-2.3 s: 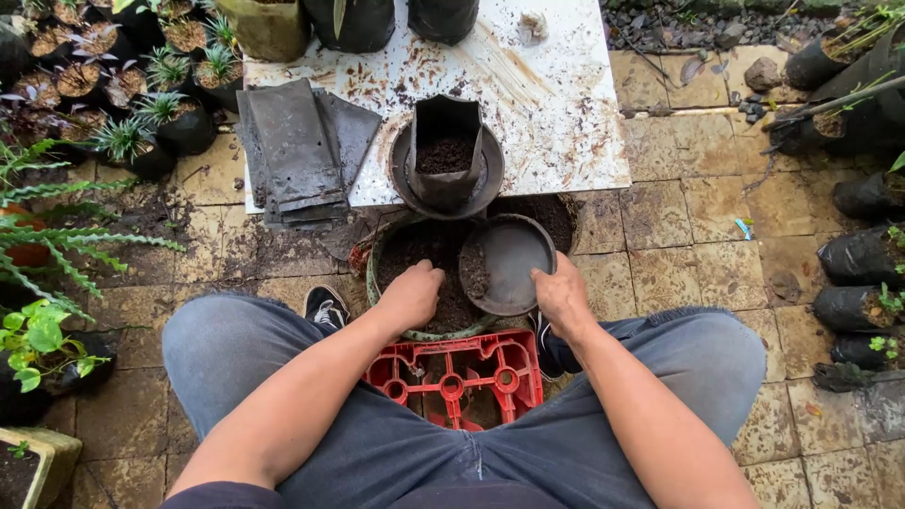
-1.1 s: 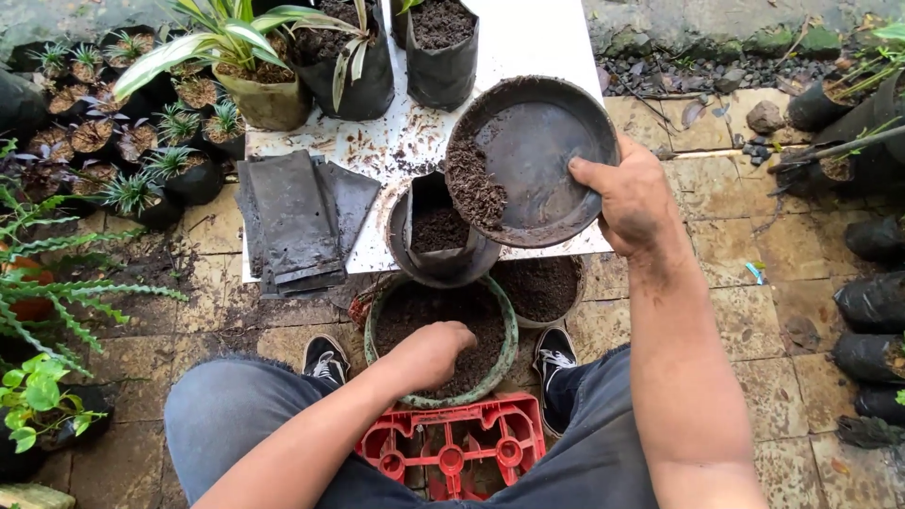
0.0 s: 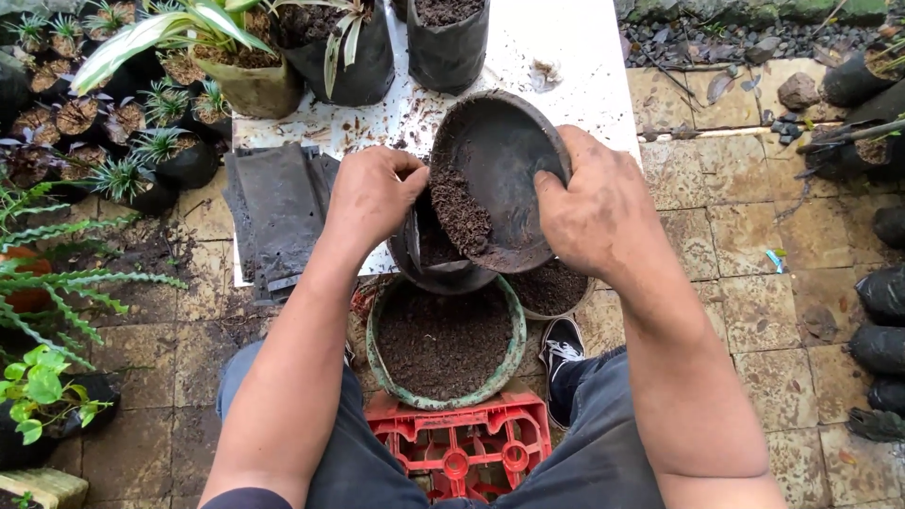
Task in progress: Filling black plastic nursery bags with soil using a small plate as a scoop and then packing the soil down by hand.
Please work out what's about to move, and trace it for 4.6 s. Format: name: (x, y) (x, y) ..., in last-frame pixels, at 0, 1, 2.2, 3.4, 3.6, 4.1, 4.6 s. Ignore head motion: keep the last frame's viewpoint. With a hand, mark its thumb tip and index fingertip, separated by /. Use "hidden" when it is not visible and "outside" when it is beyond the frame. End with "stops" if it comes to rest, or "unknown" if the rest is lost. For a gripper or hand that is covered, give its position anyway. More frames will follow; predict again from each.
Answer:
small round dark plate: (498, 181) (492, 182) (475, 177) (454, 315) (452, 330) (445, 333) (443, 337)
left hand: (426, 169)/(425, 174) (426, 173)/(428, 177) (412, 162)/(420, 159) (523, 239)/(447, 221) (533, 234)/(444, 211) (498, 279)/(452, 245) (490, 244)/(469, 249)
right hand: (549, 172)/(543, 156) (542, 186)/(540, 149) (523, 195)/(523, 159) (476, 324)/(483, 339) (471, 326)/(473, 340) (475, 327)/(460, 324) (477, 328)/(457, 322)

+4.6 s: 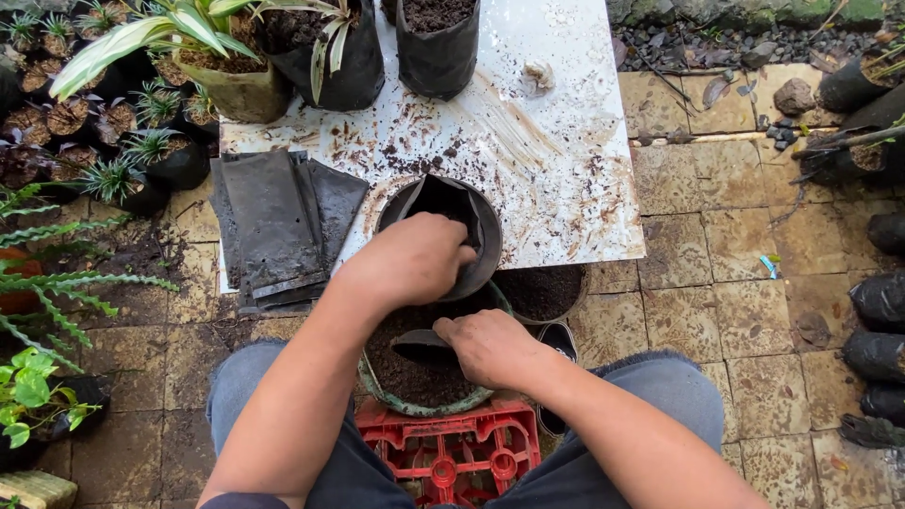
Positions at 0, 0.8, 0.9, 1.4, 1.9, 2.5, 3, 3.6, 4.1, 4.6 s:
small round dark plate: (428, 346) (428, 347) (428, 345) (428, 345) (427, 346) (429, 346) (427, 345) (447, 322) (426, 335) (440, 321)
left hand: (473, 254)/(453, 258) (444, 211)/(436, 222) (436, 209)/(430, 219) (447, 236)/(442, 254) (446, 225)/(445, 238) (437, 230)/(432, 253) (440, 233)/(431, 259) (400, 395)/(391, 401) (408, 395)/(395, 385) (424, 388)/(410, 353)
right hand: (462, 337)/(443, 331) (463, 339)/(440, 329) (463, 340)/(439, 328) (464, 339)/(439, 329) (462, 339)/(440, 330) (464, 340)/(441, 330) (464, 339)/(441, 329) (484, 328)/(473, 324) (460, 343)/(442, 324) (474, 343)/(460, 315)

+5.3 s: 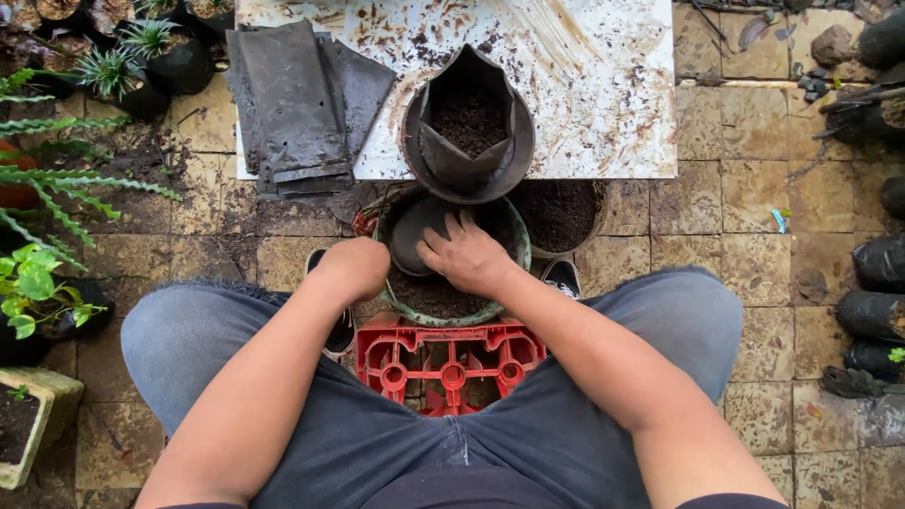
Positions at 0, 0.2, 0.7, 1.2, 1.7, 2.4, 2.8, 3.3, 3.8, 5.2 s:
small round dark plate: (424, 236) (448, 253) (464, 221) (475, 227) (461, 240) (506, 239) (524, 244) (529, 249) (539, 264) (503, 55)
left hand: (373, 275)/(366, 284) (384, 279)/(377, 291) (392, 277)/(385, 291) (401, 282)/(396, 292) (440, 307)/(426, 269) (450, 295)/(447, 263) (440, 290)/(440, 274) (442, 274)/(440, 265) (447, 277)/(441, 268) (422, 268)/(444, 270)
right hand: (441, 260)/(419, 242) (464, 275)/(442, 261) (482, 243)/(461, 218) (502, 250)/(485, 224) (487, 268)/(472, 238) (530, 237)/(531, 223) (545, 243)/(548, 230) (557, 242)/(565, 225) (560, 247)/(561, 237) (568, 32)/outside

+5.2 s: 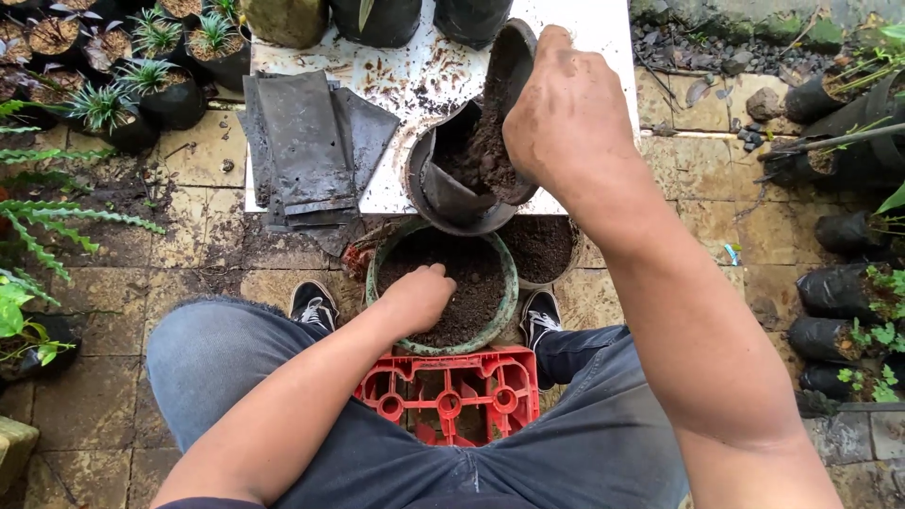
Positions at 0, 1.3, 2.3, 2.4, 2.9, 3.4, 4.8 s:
small round dark plate: (509, 113) (519, 279) (437, 270) (438, 269) (439, 269) (439, 275) (437, 277)
left hand: (420, 299)/(440, 301) (456, 214)/(446, 213) (482, 171)/(478, 174) (477, 165)/(473, 158) (492, 170)/(483, 188) (486, 156)/(487, 165) (500, 162)/(493, 171)
right hand: (566, 99)/(552, 65) (575, 282)/(537, 259) (461, 264)/(455, 269) (460, 263)/(454, 267) (460, 264)/(460, 273) (459, 268)/(455, 271) (457, 271)/(449, 268)

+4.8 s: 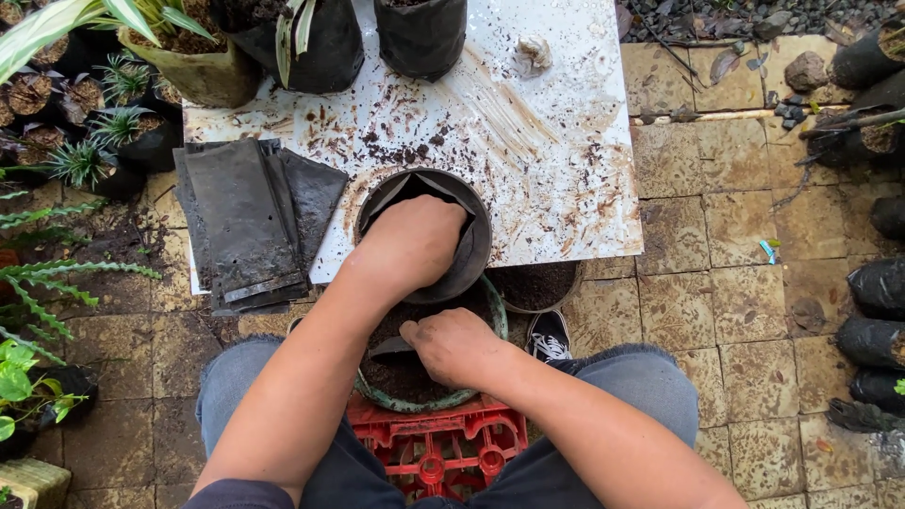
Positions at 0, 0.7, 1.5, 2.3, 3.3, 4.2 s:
left hand: (449, 229)/(446, 235) (438, 235)/(435, 251) (447, 231)/(441, 250) (432, 249)/(427, 264) (428, 227)/(424, 239) (444, 238)/(438, 262)

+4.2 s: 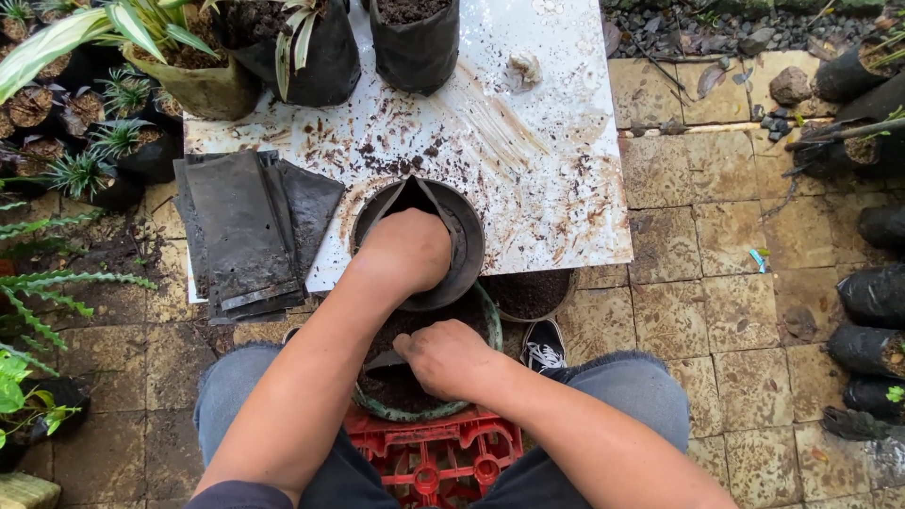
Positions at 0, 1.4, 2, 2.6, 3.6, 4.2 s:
left hand: (438, 246)/(432, 270) (436, 259)/(435, 265) (440, 250)/(439, 256) (433, 235)/(425, 248) (441, 245)/(439, 252) (441, 248)/(436, 253)

